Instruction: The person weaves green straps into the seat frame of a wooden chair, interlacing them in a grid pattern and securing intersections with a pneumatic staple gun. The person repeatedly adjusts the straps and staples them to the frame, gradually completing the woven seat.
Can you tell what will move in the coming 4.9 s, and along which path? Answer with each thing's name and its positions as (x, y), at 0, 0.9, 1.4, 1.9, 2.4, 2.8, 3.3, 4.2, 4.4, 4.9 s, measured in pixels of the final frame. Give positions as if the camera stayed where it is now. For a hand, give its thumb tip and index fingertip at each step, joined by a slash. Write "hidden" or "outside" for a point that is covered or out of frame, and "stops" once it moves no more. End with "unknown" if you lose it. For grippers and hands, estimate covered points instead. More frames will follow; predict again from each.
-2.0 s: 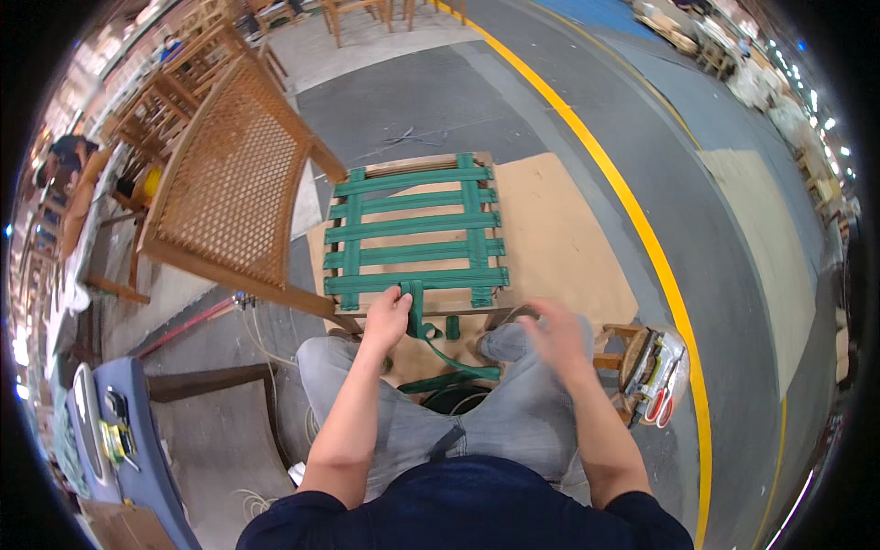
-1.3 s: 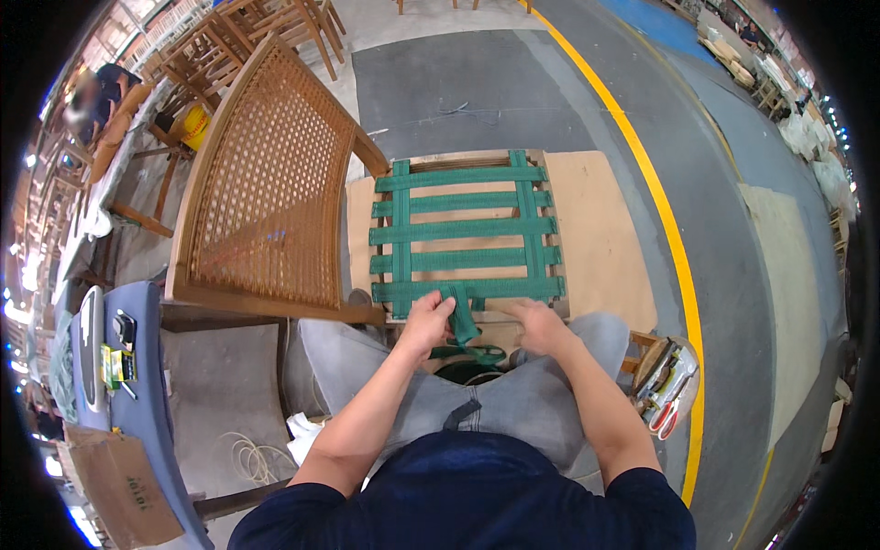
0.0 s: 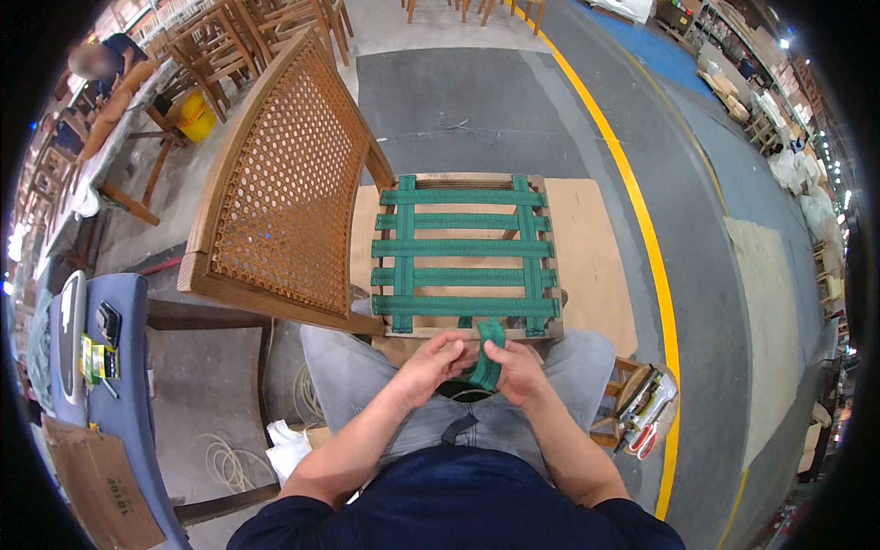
green webbing strap: (488, 355) (461, 348) (470, 336) (466, 335) (464, 290) (468, 289) (465, 295) (465, 280) (467, 284) (462, 272)
left hand: (460, 341)/(471, 337) (452, 343)/(457, 332) (463, 320)/(463, 298) (460, 330)/(464, 308) (456, 281)/(461, 271) (456, 266)/(460, 261) (453, 286)/(458, 289) (454, 227)/(458, 226) (446, 223)/(452, 221) (508, 348)/(514, 351)
right hand: (488, 341)/(476, 342) (479, 303)/(481, 304) (464, 299)/(470, 317) (461, 309)/(460, 303) (475, 253)/(476, 246) (467, 250)/(474, 255) (463, 264)/(465, 266) (473, 204)/(473, 202) (469, 204)/(471, 205) (451, 200)/(454, 201)

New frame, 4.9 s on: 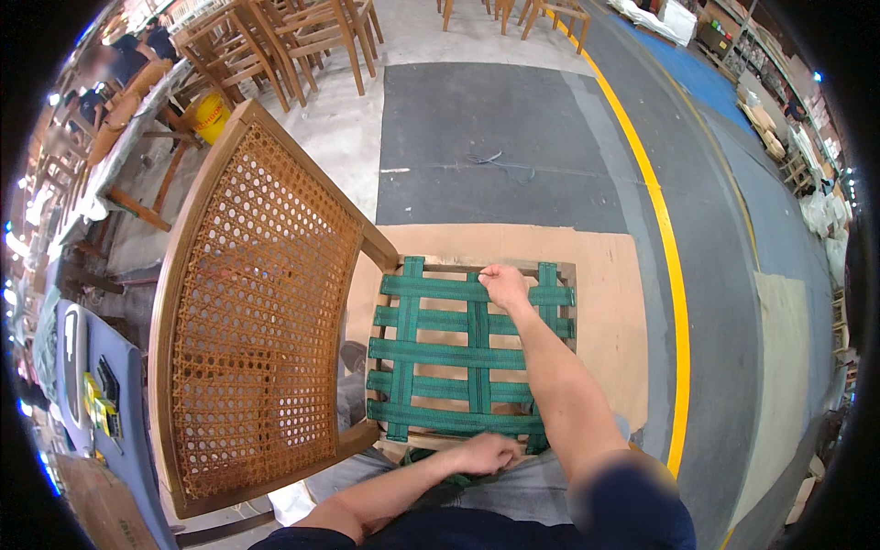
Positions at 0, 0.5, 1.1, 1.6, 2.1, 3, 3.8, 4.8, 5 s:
green webbing strap: (478, 368) (469, 366) (474, 364) (476, 368) (455, 372) (477, 369) stops
pneumatic staple gun: (641, 510) (641, 510) (641, 510) (641, 510) (641, 510) (668, 467) (507, 279) (501, 279) (500, 281)
left hand: (510, 456)/(516, 458) (465, 284)/(462, 276) (472, 268)/(468, 264) (486, 286)/(485, 260) (481, 291)/(478, 262) (487, 286)/(484, 258) (488, 288)/(490, 261) (487, 287)/(488, 270) (484, 288)/(486, 271)
right hand: (480, 278)/(483, 277) (486, 273)/(485, 269) (491, 275)/(492, 270) (491, 258)/(495, 253) (695, 457)/(695, 455) (686, 442)/(695, 433) (500, 253)/(503, 263) (488, 259)/(493, 266) (487, 259)/(492, 268)

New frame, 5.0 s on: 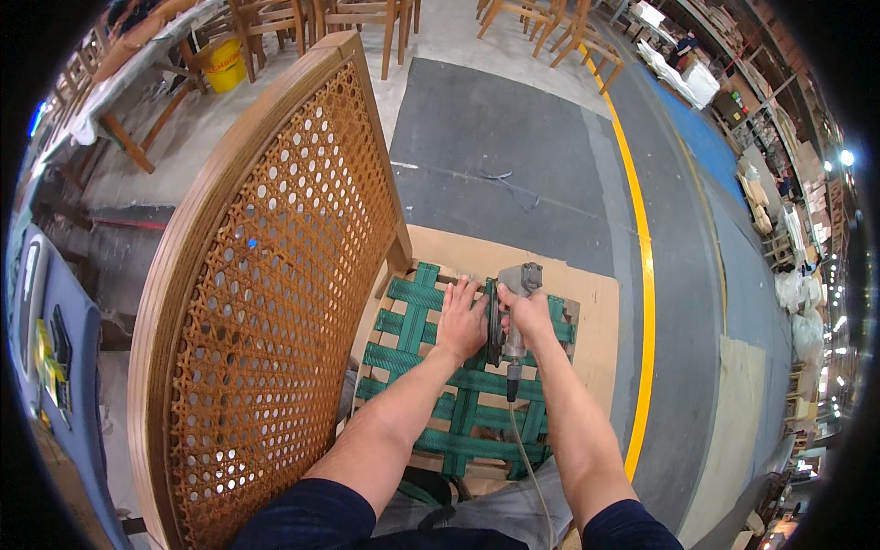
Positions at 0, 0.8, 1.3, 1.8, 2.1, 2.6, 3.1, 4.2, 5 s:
green webbing strap: (467, 392) (482, 371) (482, 371) (482, 371) (482, 371) (466, 383) (459, 356) (453, 357) (462, 349)
pneumatic staple gun: (513, 311) (665, 477) (610, 528) outside outside outside outside outside outside
wooden chair with cane back: (374, 356) (374, 356) (387, 329) (393, 347) (391, 319) (399, 318) stops
left hand: (484, 311)/(488, 294) (457, 384)/(464, 385) (439, 440)/(424, 452) (444, 442)/(446, 442) (440, 409)/(441, 408) (439, 460)/(434, 461) (418, 448)/(412, 453) (435, 398)/(444, 403) (449, 390)/(450, 397)
right hand: (498, 284)/(500, 293) (669, 454)/(662, 459) (634, 516)/(621, 513) (635, 514)/(635, 516) (604, 473)/(607, 466) (460, 454)/(466, 447) (427, 426)/(431, 428) (441, 441)/(458, 430) outside/(599, 548)

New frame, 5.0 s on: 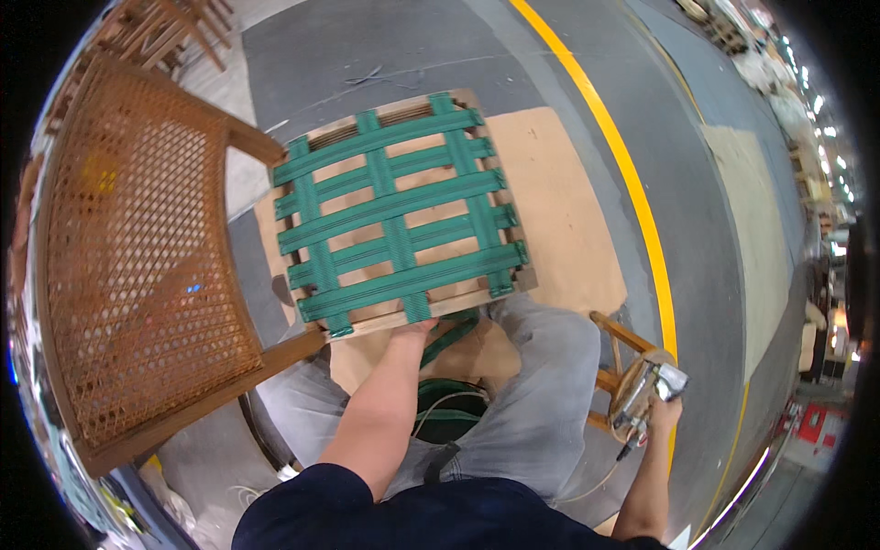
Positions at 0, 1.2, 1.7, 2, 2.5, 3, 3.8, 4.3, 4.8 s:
green webbing strap: (395, 231) (425, 222) (421, 221) (414, 224) (409, 229) (412, 224) (393, 213) (386, 197) (398, 201)
pneumatic staple gun: (649, 396) (446, 349) (459, 358) (497, 359) (457, 352) (446, 346) (627, 381) (654, 395) (662, 369)
left hand: (408, 279)/(411, 285) (428, 277)/(435, 269) (446, 296)/(456, 297) (444, 340)/(441, 331) (413, 263)/(429, 267) (415, 261)/(432, 268) (417, 294)/(408, 278) (398, 304)/(375, 276) (407, 302)/(386, 270)
right hand: (647, 392)/(661, 383) (435, 326)/(444, 334) (460, 330)/(465, 335) (490, 321)/(493, 320) (451, 319)/(457, 323) (442, 319)/(452, 321) (629, 333)/(627, 332) (660, 363)/(646, 364) (637, 395)/(647, 393)

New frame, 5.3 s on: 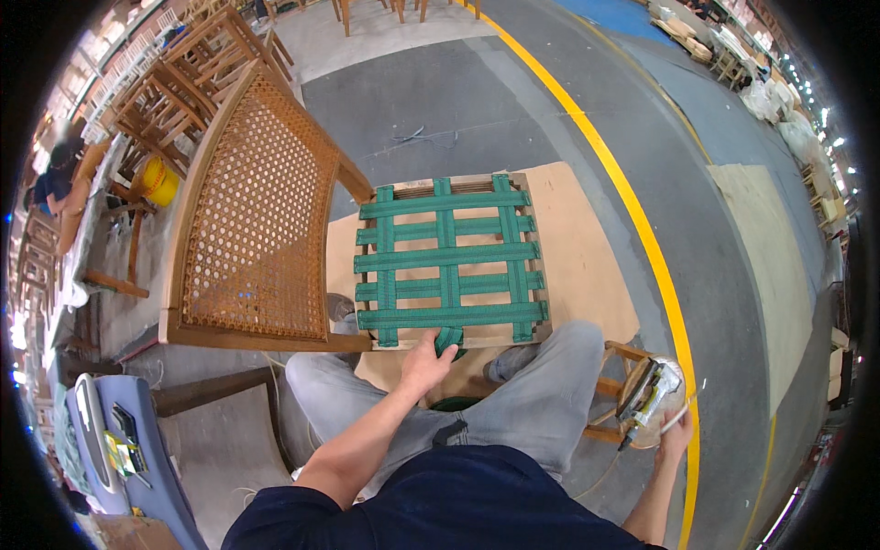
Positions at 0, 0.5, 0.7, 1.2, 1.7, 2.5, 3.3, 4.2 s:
green webbing strap: hidden hidden hidden (411, 349) (406, 336) (426, 317) (420, 292) (416, 258)
red-handled scissors: (679, 414) (498, 346) (490, 346) (650, 327) (655, 361) (659, 406) stops
left hand: (453, 346)/(436, 329) (447, 317)/(450, 330) (450, 321)/(452, 337) (408, 327)/(416, 321) (402, 330)/(409, 309) (409, 293)/(410, 283) (385, 243)/(402, 240) (396, 232)/(396, 233)
right hand: (664, 408)/(675, 397) (514, 355)/(512, 332) (498, 352)/(493, 334) (628, 328)/(645, 317) (657, 409)/(667, 404) (465, 281)/(466, 276) (411, 232)/(412, 233) (415, 207)/(419, 212)

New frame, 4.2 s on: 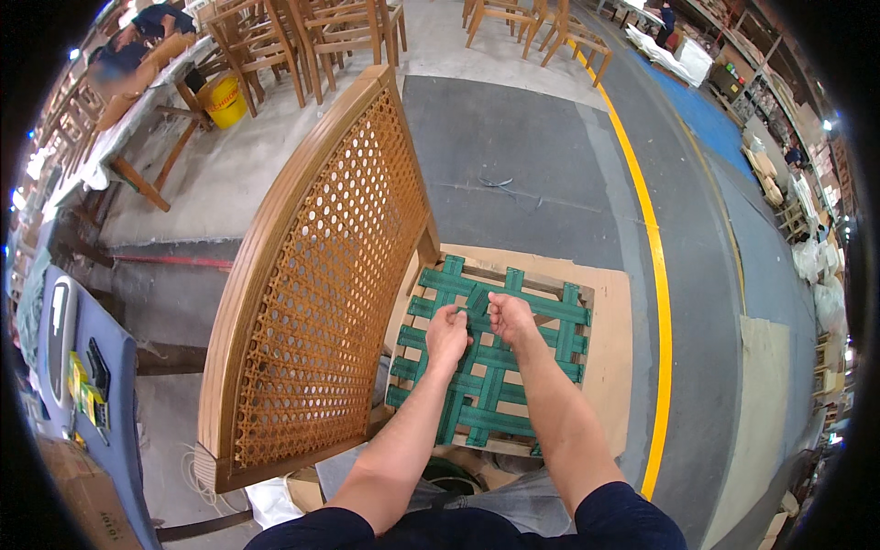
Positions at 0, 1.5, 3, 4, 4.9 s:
green webbing strap: (469, 344) (465, 363) (440, 365) hidden (461, 373)
pneumatic staple gun: hidden hidden (628, 520) (535, 294) (497, 284)
left hand: (462, 311)/(459, 308) (475, 290)/(472, 276) (477, 283)/(474, 258) unknown
right hand: (489, 290)/(491, 298) (491, 281)/(493, 277) (618, 525)/(623, 531) (533, 266)/(536, 273) (484, 258)/(489, 268)

